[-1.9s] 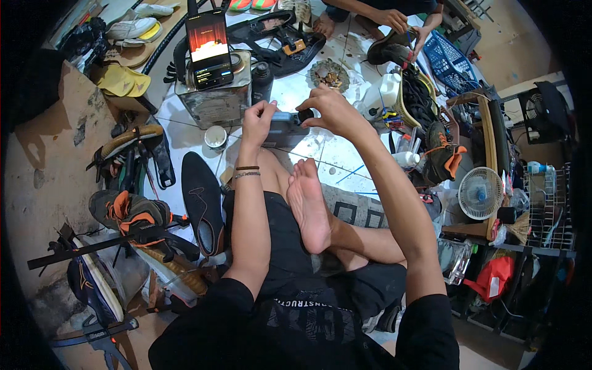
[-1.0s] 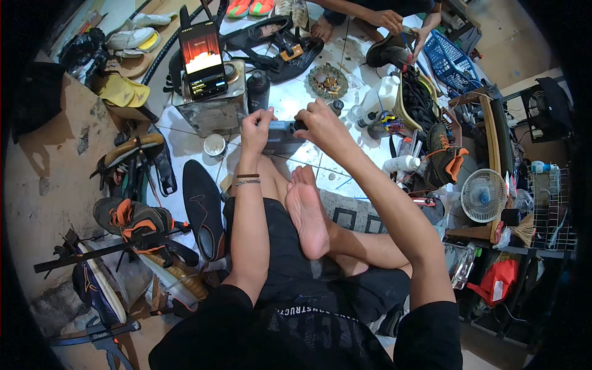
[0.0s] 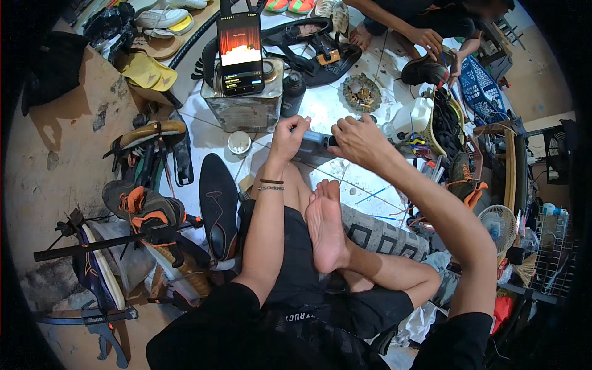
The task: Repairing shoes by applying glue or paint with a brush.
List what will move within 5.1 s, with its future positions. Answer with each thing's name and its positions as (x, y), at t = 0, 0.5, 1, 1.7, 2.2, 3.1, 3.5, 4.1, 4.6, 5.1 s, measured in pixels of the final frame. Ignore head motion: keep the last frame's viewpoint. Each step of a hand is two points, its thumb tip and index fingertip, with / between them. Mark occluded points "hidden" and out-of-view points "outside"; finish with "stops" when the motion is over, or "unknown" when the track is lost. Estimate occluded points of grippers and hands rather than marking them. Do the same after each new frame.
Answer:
blue-grey plastic jerrycan: (314, 148) (316, 146) (316, 146) (316, 148) (315, 149) (319, 148) (317, 150) (308, 152) (299, 135) (300, 136)
black jerrycan screw cap: (333, 142) (335, 141) (338, 140) (338, 141) (338, 144) (339, 141) (337, 143) (335, 145) (361, 140) (361, 140)
left hand: (308, 119)/(307, 132) (309, 120)/(304, 133) (309, 119)/(305, 130) (311, 120)/(307, 132) (311, 120)/(307, 132) (314, 119)/(309, 131) (311, 119)/(307, 128) (286, 104)/(286, 114) (259, 98)/(255, 97) (257, 96)/(258, 98)
right hand: (331, 150)/(341, 133) (339, 150)/(341, 133) (333, 143)/(348, 133) (335, 150)/(342, 129) (332, 147)/(354, 144) (335, 151)/(350, 136) (329, 147)/(350, 143) (338, 144)/(338, 149) (464, 272)/(429, 279) (437, 261)/(416, 253)

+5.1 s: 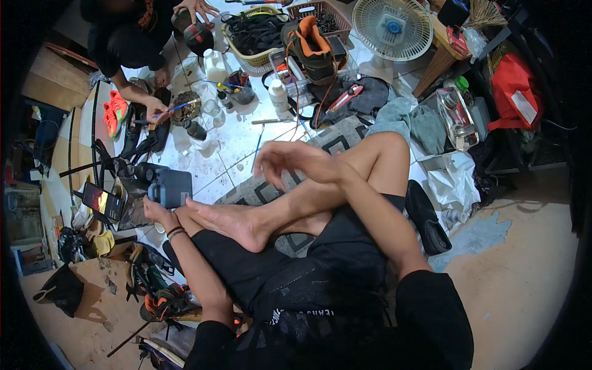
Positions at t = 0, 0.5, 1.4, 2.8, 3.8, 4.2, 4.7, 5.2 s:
blue-grey plastic jerrycan: (172, 187) (172, 187) (171, 187) (162, 196) stops
olive hiking boot with orange lining: (312, 48) (312, 48) (312, 48) (313, 44) (430, 125) (412, 126) (404, 126) (340, 58)
left hand: (144, 195)/(149, 192) (144, 193)/(150, 189) (143, 196)/(149, 192) (141, 214)/(148, 211) (145, 206)/(149, 205) (218, 201)/(191, 191) (212, 185)/(199, 186) (216, 189)/(211, 191)
right hand: (296, 147)/(270, 167) (291, 164)/(296, 155) (290, 164)/(299, 159) (317, 69)/(329, 50) (441, 169)/(431, 144) (438, 163)/(425, 136) (439, 160)/(425, 135) (343, 75)/(367, 67)

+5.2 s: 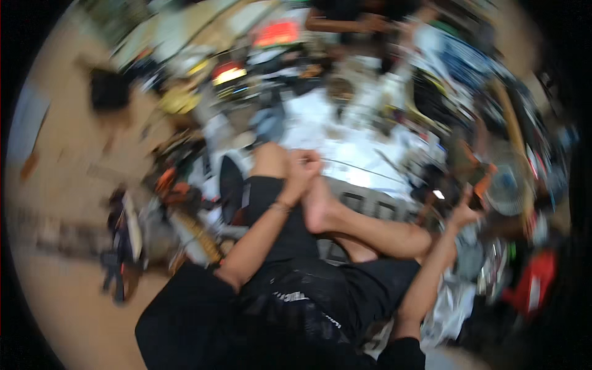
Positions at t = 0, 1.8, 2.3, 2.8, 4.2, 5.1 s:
olive hiking boot with orange lining: (470, 171) (452, 150) stops
left hand: (320, 164)/(314, 161) (332, 162)/(323, 149) (329, 158)/(320, 155) (330, 161)/(324, 151) (316, 152)/(311, 156) (292, 153)/(292, 149)
right hand: (465, 183)/(478, 191) (331, 166)/(316, 162) (432, 207)/(429, 206) (430, 209)/(428, 213) (359, 171)/(342, 165) (309, 150)/(286, 149)

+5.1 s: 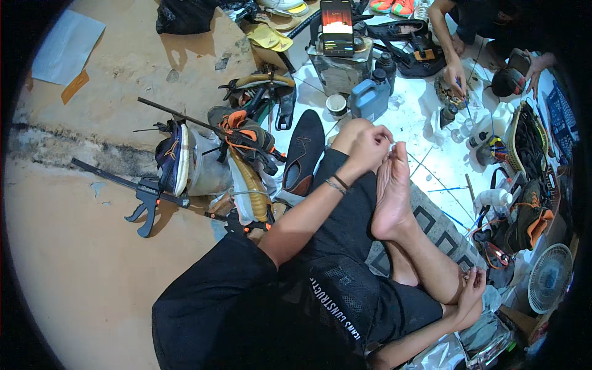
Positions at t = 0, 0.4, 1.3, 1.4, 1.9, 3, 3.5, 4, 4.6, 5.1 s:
black slingback shoe with pearl buckle: (285, 109) (286, 108) (289, 104) (292, 104) (337, 146) (420, 258) (485, 208) (471, 208) (479, 227) (445, 279)
left hand: (385, 139)/(386, 135) (307, 100)/(292, 99) (296, 95)/(294, 103) (295, 97)/(295, 105) (314, 132)/(326, 144) (426, 235)/(434, 236) (453, 210)/(467, 193) (448, 209)/(463, 193) (455, 245)/(466, 229) (439, 263)/(442, 290)
right hand: (408, 150)/(383, 136) (402, 151)/(387, 146) (414, 153)/(391, 147) (415, 154)/(393, 149) (466, 225)/(458, 219) (458, 243)/(435, 220) (486, 212)/(491, 201) (465, 215)/(482, 197) (493, 220)/(499, 211) (490, 237)/(475, 225)

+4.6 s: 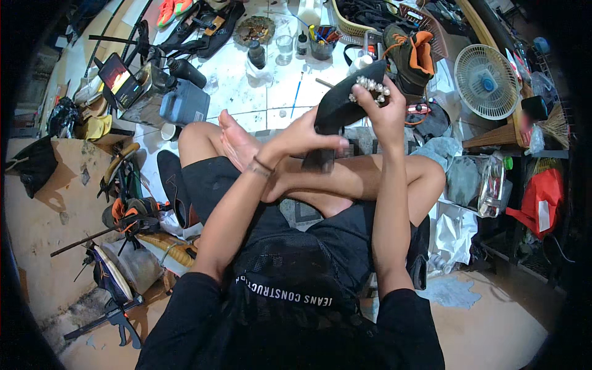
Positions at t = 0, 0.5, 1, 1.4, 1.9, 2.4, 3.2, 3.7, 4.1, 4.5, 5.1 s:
black slingback shoe with pearl buckle: (342, 109) (336, 185) (338, 171) (309, 186) (309, 183) (312, 171) (326, 174) (323, 175) (274, 170) (279, 166) (281, 170)
left hand: (341, 144)/(344, 122) (311, 180)/(352, 196) (336, 229)/(320, 165) (267, 183)/(312, 195) (283, 194)/(323, 216) (294, 194)/(326, 198) (326, 226)/(320, 195) (321, 225)/(312, 192) (289, 197)/(269, 156) (281, 180)/(267, 156) (280, 176)/(265, 154)
right hand: (354, 91)/(358, 78) (360, 106)/(341, 111) (340, 161)/(358, 91) (342, 164)/(364, 95) (354, 183)/(353, 96) (319, 181)/(351, 101) (338, 195)/(345, 119) (340, 191)/(340, 122) (284, 183)/(285, 141) (283, 174)/(283, 141) (286, 170)/(285, 144)

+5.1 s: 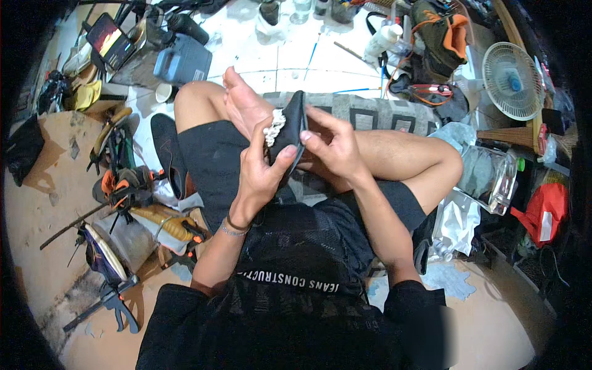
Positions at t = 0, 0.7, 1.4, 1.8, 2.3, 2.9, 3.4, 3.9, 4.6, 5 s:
black slingback shoe with pearl buckle: (289, 137) (353, 56) (353, 82) stops
black pointed shoe with loose sole: hidden hidden hidden hidden hidden (172, 258) (189, 162) (261, 106) (295, 69) (292, 69)
left hand: (295, 146)/(276, 118) (322, 126)/(289, 83) (177, 223)/(178, 232) (224, 237)/(217, 216) (215, 212)/(199, 198) (167, 272)/(163, 251) (211, 216)/(179, 174) (307, 185)/(290, 147) (177, 263)/(187, 272) (186, 262)/(189, 268)
right hand: (301, 139)/(300, 109) (346, 80)/(343, 82) (231, 88)/(228, 84) (239, 72)/(231, 82) (246, 63)/(203, 104) (258, 62)/(204, 107) (257, 88)/(224, 88) (296, 118)/(287, 99) (312, 91)/(310, 80) (324, 99)/(313, 85)

